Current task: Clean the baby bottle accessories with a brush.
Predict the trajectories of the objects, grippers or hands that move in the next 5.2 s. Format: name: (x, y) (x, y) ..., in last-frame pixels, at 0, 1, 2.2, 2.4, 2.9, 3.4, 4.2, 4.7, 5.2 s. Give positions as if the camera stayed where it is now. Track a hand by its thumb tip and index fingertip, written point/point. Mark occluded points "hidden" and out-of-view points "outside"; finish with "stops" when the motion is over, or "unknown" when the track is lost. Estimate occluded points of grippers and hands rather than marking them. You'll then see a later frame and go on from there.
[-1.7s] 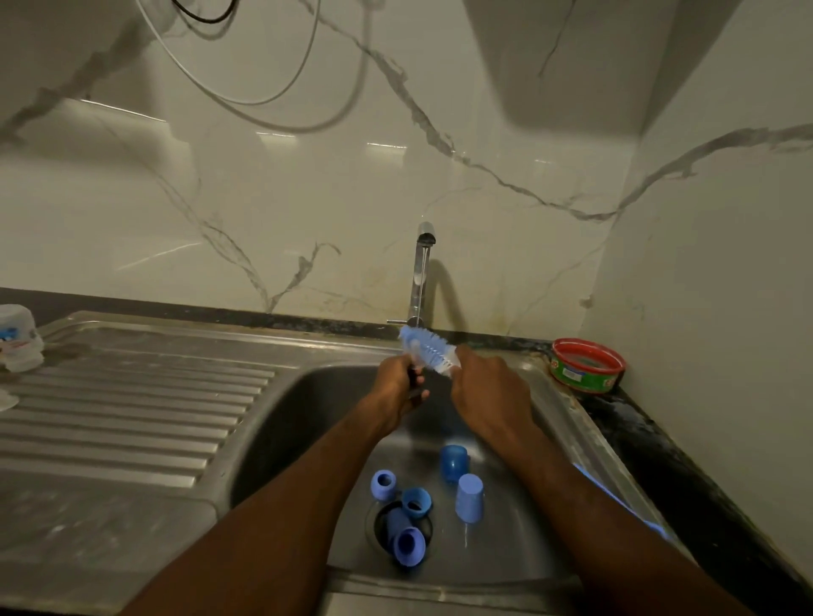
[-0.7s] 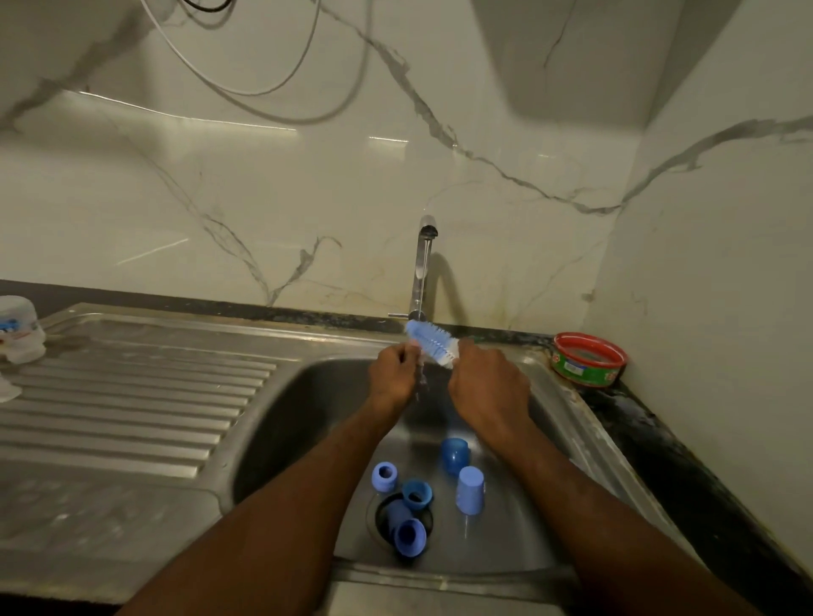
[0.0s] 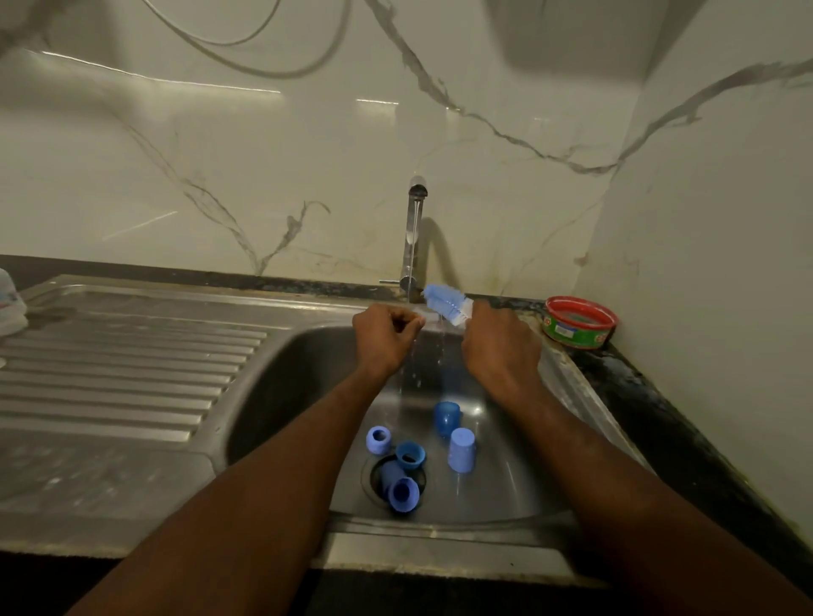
blue and white bottle brush: (450, 304) (444, 296) (418, 298) (427, 293) (420, 289) (431, 295) (420, 300) (458, 315) (457, 325)
clear bottle nipple: (418, 319) (420, 306) (403, 316) (413, 303) (400, 300) (413, 306) (405, 312) (423, 329) (411, 324)
left hand: (421, 318)/(417, 318) (417, 309)/(428, 320) (401, 307)/(416, 311) (415, 296)/(432, 306) (397, 297)/(412, 308) (417, 299)/(420, 309) (406, 303)/(419, 307) (418, 324)/(422, 333) (421, 334)/(401, 315)
right hand: (470, 331)/(478, 314) (464, 319)/(472, 304) (433, 334)/(446, 311) (437, 329)/(453, 309) (438, 324)/(445, 309) (452, 325)/(457, 312) (436, 321)/(448, 310) (480, 324)/(487, 314) (480, 333)/(485, 331)

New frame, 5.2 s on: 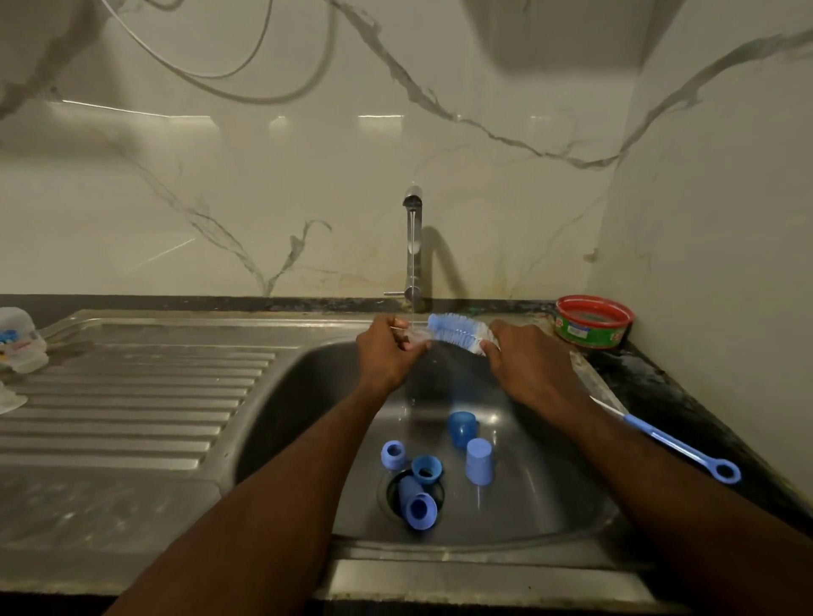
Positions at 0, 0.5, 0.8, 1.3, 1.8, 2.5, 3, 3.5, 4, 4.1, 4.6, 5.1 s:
blue and white bottle brush: (462, 333) (463, 331) (461, 333) (461, 338) (449, 340) (444, 345) (446, 350) (442, 340) (439, 332) (441, 333) (438, 335) (458, 342)
left hand: (428, 343)/(405, 326) (421, 343)/(411, 325) (413, 353)/(420, 331) (416, 348)/(415, 337) (420, 353)/(426, 336) (418, 349)/(422, 335) (413, 351)/(414, 335) (412, 347)/(415, 333) (413, 343)/(416, 325) stops
right hand: (486, 340)/(492, 336) (487, 340)/(493, 331) (483, 339)/(490, 332) (477, 341)/(485, 332) (474, 343)/(475, 329) (470, 359)/(469, 332) (460, 361)/(464, 328) (465, 335)/(474, 340) (478, 354)/(468, 318) (474, 351)/(471, 318) (468, 368)/(459, 322) (483, 341)/(492, 343)

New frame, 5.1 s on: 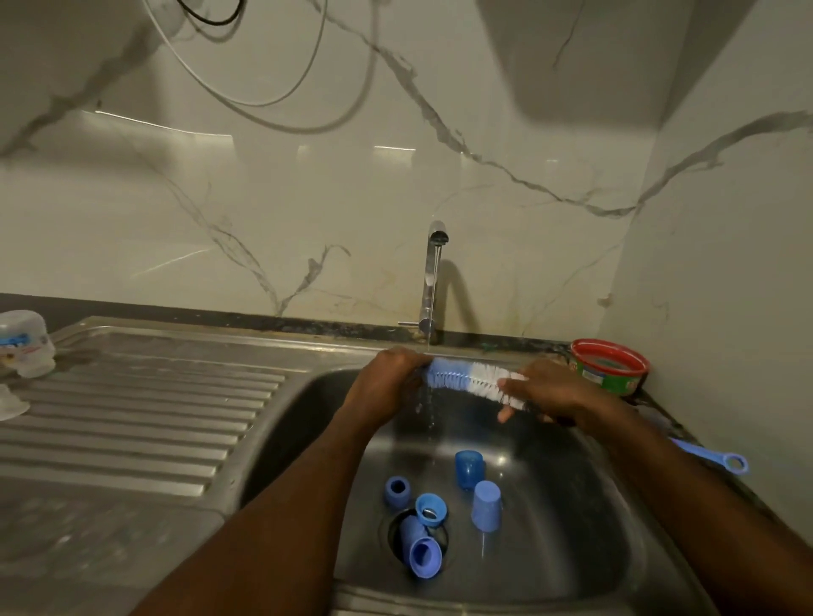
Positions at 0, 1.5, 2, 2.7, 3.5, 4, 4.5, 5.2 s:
blue and white bottle brush: (473, 378) (472, 382) (461, 374) (465, 376) (501, 399) (495, 401) (467, 421) (456, 409)
clear bottle nipple: hidden hidden (416, 371) (421, 371) (425, 360) (424, 358) (418, 419) hidden
left hand: (428, 380)/(432, 358) (431, 384)/(435, 366) (415, 355)/(421, 369) (422, 358)/(428, 371) (420, 360)/(431, 355) (424, 358)/(430, 360) (423, 409)/(414, 405) (394, 425)/(386, 412)
right hand: (499, 380)/(507, 382) (500, 376)/(515, 382) (486, 386)/(497, 360) (478, 381)/(488, 365) (516, 397)/(531, 385) (508, 400)/(525, 388) (487, 416)/(502, 401) (475, 412)/(490, 402)

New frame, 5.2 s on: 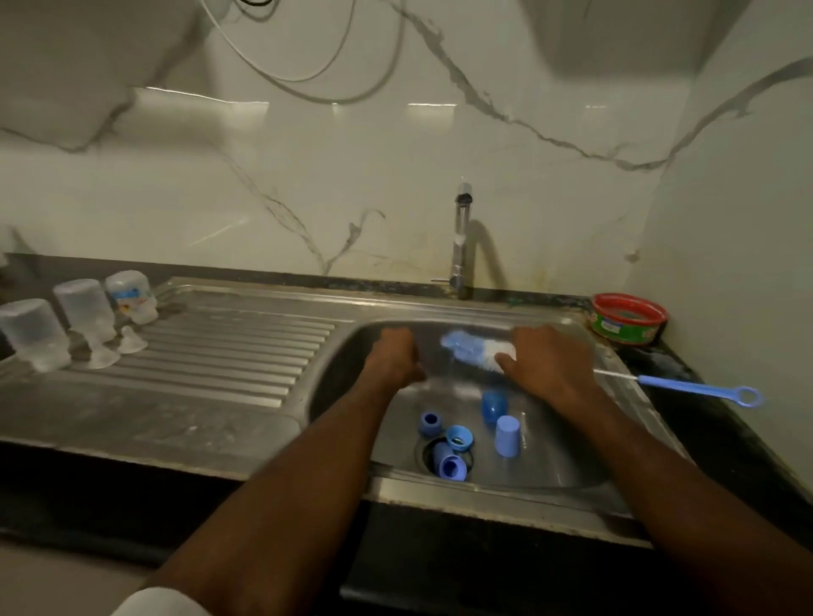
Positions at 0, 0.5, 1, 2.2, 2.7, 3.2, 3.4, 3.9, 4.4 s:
blue and white bottle brush: (480, 352) (313, 309) (206, 305) (482, 381) (489, 367) (492, 362) (489, 363) (487, 361) (487, 297)
clear bottle nipple: hidden hidden (146, 317) (162, 327) stops
periwinkle bottle collar ring: (431, 424) (431, 424) (431, 424) (431, 424) (441, 419) (460, 333) (466, 303) (465, 315) (448, 314)
left hand: (427, 365)/(421, 355) (247, 312)/(253, 301) (142, 305)/(141, 302) (430, 402)/(433, 382) (437, 425)/(446, 405) (468, 337)/(465, 327) (469, 302)/(473, 308) (471, 319)/(468, 314) (456, 319)/(458, 315)
right hand: (497, 354)/(511, 347) (326, 307)/(347, 305) (227, 304)/(243, 298) (495, 385)/(514, 369) (502, 375)/(520, 364) (514, 358)/(531, 345) (497, 366)/(519, 347) (494, 364)/(516, 346) (508, 314)/(520, 305)

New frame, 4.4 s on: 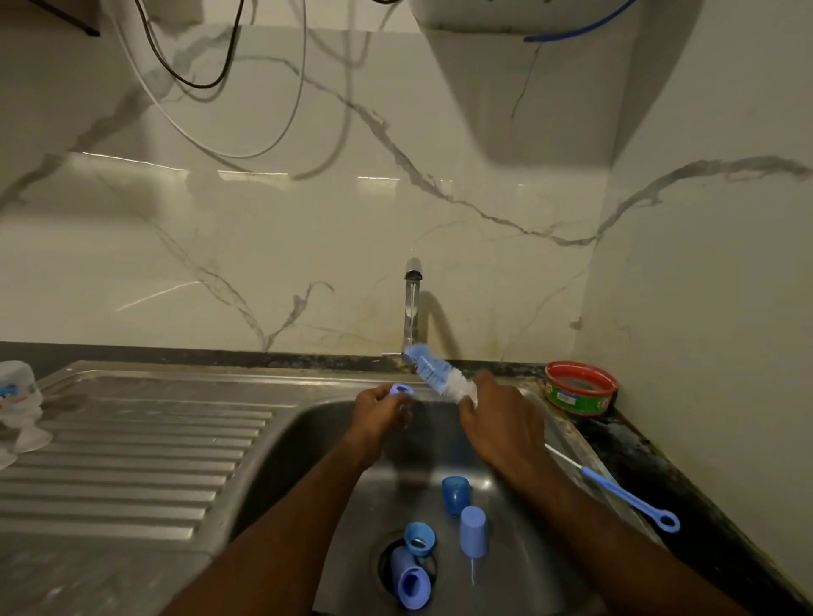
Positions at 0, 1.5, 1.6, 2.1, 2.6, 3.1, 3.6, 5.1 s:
blue and white bottle brush: (441, 373) (437, 376) (431, 384) (430, 389) (425, 383) (432, 375) (432, 374) (431, 391)
periwinkle bottle collar ring: (400, 391) (422, 383) (402, 385) (402, 388) (407, 391) (413, 382) (403, 383) (403, 382)
left hand: (409, 396)/(411, 392) (417, 385)/(415, 380) (406, 386)/(397, 382) (407, 385)/(394, 374) (412, 380)/(398, 374) (418, 380)/(421, 372) (411, 384)/(389, 379) (409, 387)/(390, 366)
right hand: (463, 392)/(475, 381) (461, 393)/(469, 379) (456, 399)/(464, 386) (453, 402)/(458, 388) (449, 397)/(454, 387) (453, 392)/(460, 377) (454, 395)/(463, 378) (454, 414)/(456, 397)

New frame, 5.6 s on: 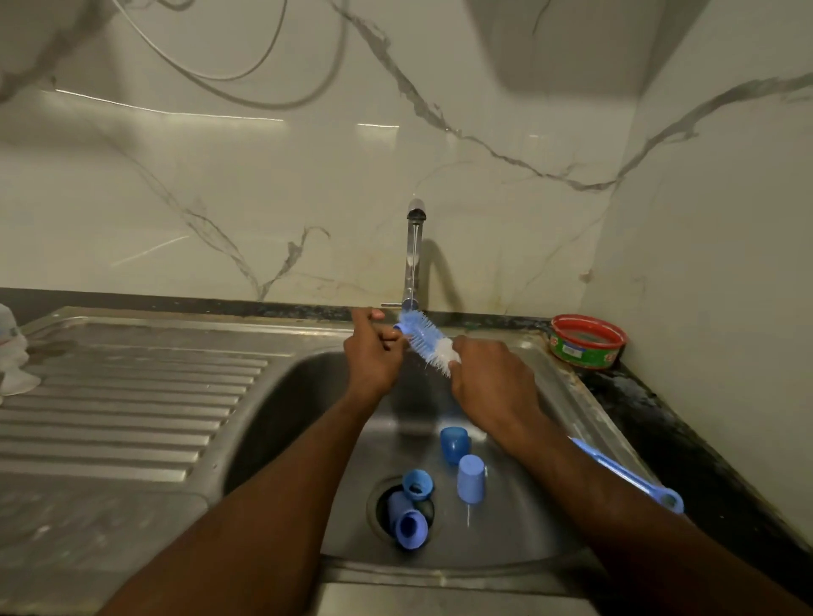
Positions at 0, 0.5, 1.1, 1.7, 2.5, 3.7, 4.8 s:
blue and white bottle brush: (429, 342) (425, 337) (430, 331) (431, 323) (427, 314) (440, 329) (454, 332)
periwinkle bottle collar ring: (399, 330) (399, 333) hidden hidden (410, 326) (414, 328) (422, 339)
left hand: (402, 336)/(382, 316) (402, 339)/(380, 319) (417, 341)/(393, 318) (431, 341)/(400, 317) (408, 329)/(414, 317) (408, 326)/(413, 320) (426, 331)/(423, 324)
right hand: (452, 363)/(456, 347) (451, 363)/(455, 345) (459, 355)/(461, 340) (457, 352)/(465, 330) (451, 335)/(460, 319) (463, 341)/(469, 329) (477, 346)/(486, 332)

